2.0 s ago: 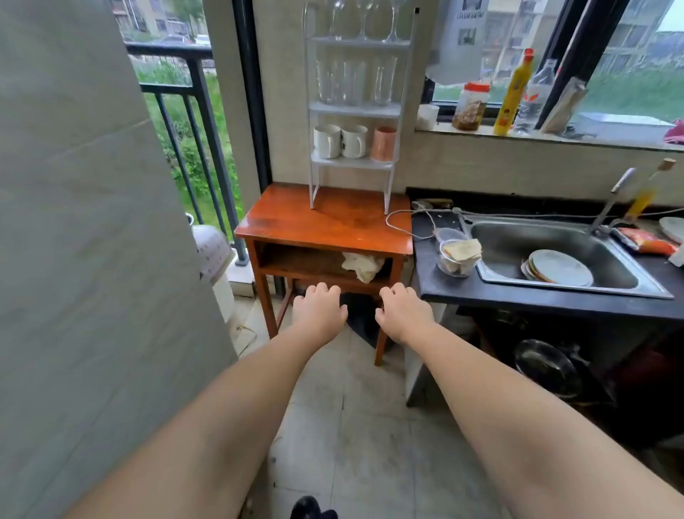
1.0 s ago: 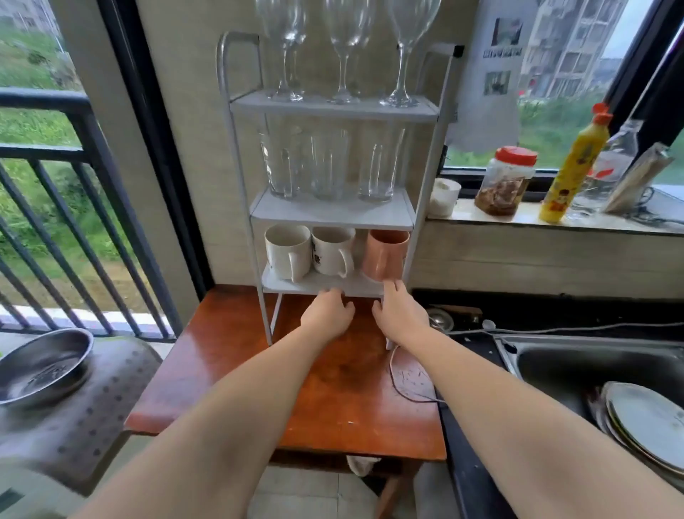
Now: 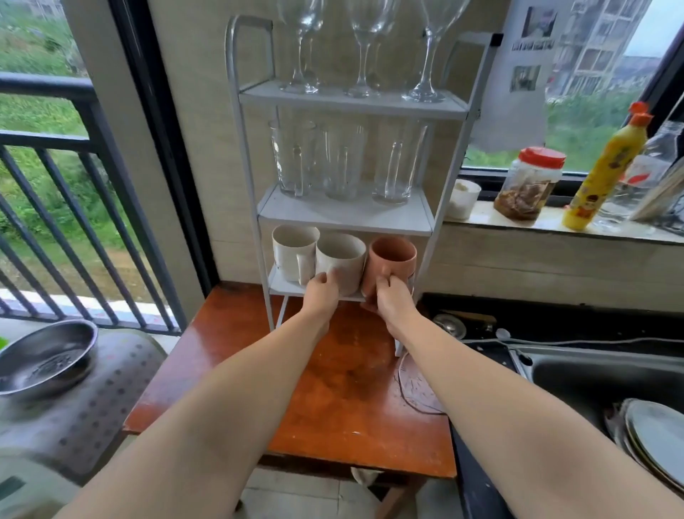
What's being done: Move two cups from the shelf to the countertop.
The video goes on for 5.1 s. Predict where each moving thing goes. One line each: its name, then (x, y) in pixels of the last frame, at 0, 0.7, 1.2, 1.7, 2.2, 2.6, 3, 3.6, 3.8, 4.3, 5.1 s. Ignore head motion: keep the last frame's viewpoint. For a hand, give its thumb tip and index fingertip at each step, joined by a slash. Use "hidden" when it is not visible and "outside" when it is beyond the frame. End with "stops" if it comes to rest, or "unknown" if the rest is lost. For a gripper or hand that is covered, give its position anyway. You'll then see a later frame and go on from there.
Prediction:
white mug with dark print: (341, 262) (349, 382) outside hidden hidden hidden hidden hidden hidden hidden hidden
pink mug: (390, 264) (433, 400) outside hidden hidden hidden hidden hidden hidden hidden hidden
left hand: (331, 267)/(333, 271) (332, 393)/(342, 394) outside unknown
right hand: (383, 273)/(372, 274) (427, 399)/(404, 431) outside unknown

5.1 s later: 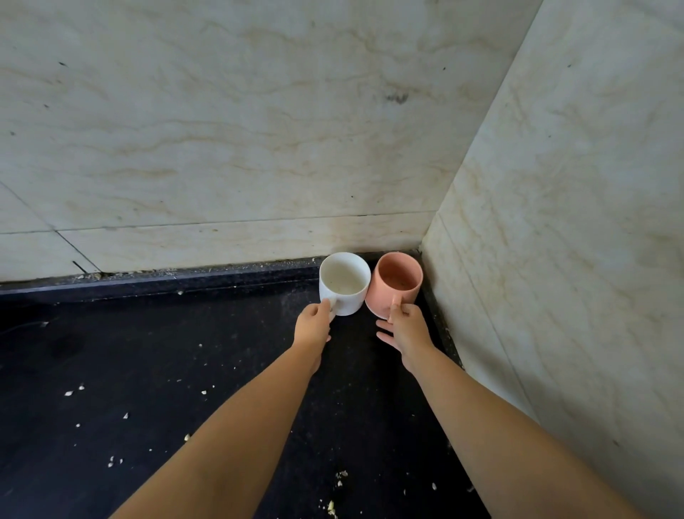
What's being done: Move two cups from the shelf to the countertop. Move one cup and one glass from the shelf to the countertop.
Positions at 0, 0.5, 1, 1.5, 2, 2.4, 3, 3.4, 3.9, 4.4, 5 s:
left hand: (326, 301)/(331, 307) (309, 317)/(308, 296) (77, 501)/(72, 455) unknown
right hand: (394, 296)/(391, 301) (386, 329)/(392, 297) (232, 434)/(202, 391) outside unknown

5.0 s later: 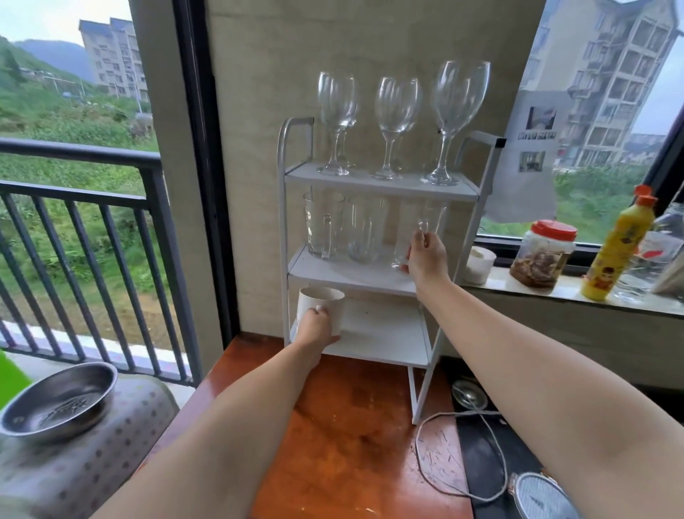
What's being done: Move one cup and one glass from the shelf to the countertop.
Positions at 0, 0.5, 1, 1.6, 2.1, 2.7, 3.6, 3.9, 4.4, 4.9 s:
plain white mug: (321, 310) (315, 340) outside outside hidden hidden hidden hidden hidden hidden
tall smooth glass mug: (420, 235) (427, 267) outside hidden hidden hidden hidden hidden hidden hidden
left hand: (320, 308)/(325, 313) (309, 334)/(319, 343) outside/(309, 512) outside unknown
right hand: (418, 232)/(408, 245) (431, 256)/(416, 276) (469, 501)/outside unknown

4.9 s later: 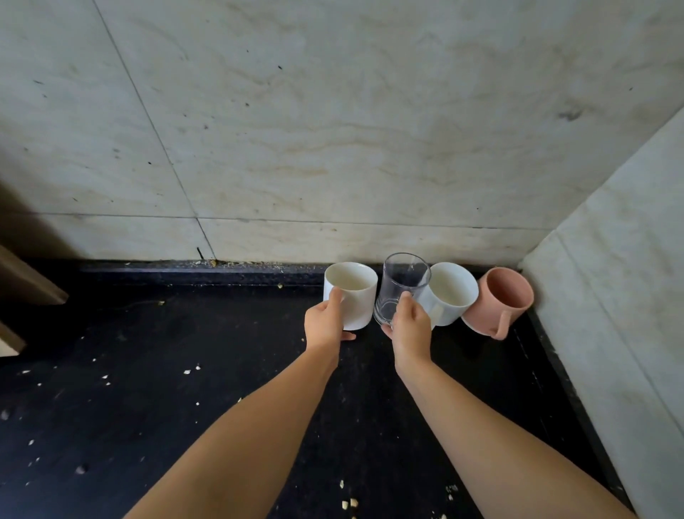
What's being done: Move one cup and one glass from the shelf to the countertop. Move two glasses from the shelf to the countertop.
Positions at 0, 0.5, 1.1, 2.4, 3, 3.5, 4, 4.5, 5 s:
left hand: (339, 291)/(350, 306) (340, 299)/(346, 322) (329, 347)/(322, 332) unknown
right hand: (405, 293)/(391, 301) (413, 300)/(391, 313) (392, 362)/(407, 330) unknown

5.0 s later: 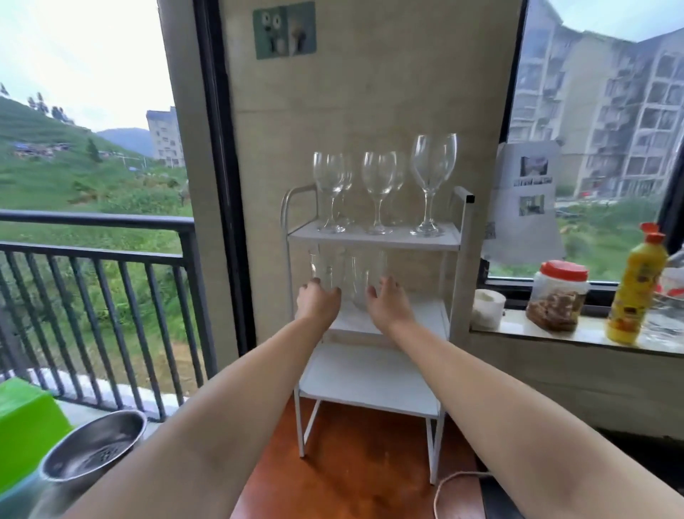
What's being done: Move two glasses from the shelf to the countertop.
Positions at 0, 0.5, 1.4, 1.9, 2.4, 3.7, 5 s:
faceted glass mug: (327, 272) (327, 273) (332, 404) outside hidden hidden hidden
ribbed glass mug: (368, 277) (368, 277) (416, 413) outside hidden hidden hidden
left hand: (334, 291)/(320, 285) (335, 272)/(342, 282) (327, 398)/(323, 425) outside unknown
right hand: (367, 286)/(379, 286) (371, 269)/(362, 280) (434, 403)/(411, 420) outside unknown

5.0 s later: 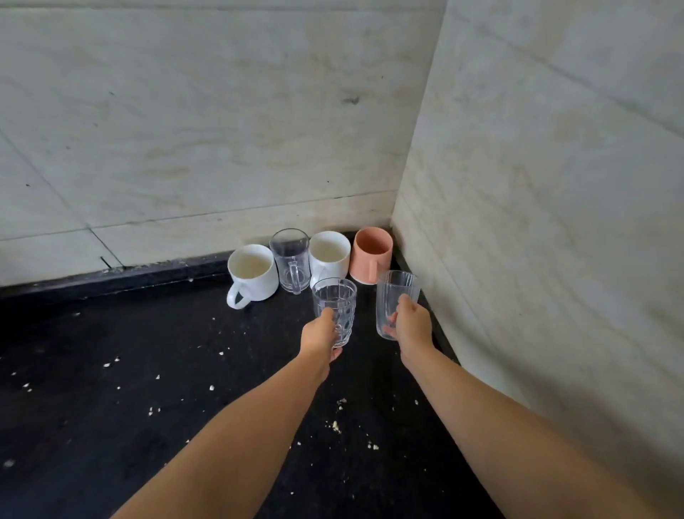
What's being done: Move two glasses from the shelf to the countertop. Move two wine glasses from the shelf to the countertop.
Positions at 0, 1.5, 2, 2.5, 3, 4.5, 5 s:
faceted glass mug: (335, 310) (360, 292) (360, 292) (360, 292) hidden hidden hidden
ribbed glass mug: (397, 304) (392, 274) (392, 274) (392, 274) hidden hidden hidden
left hand: (333, 314)/(339, 322) (316, 303)/(312, 290) (213, 367)/(205, 340) outside unknown
right hand: (402, 298)/(389, 309) (383, 291)/(390, 271) (283, 342)/(278, 308) outside unknown

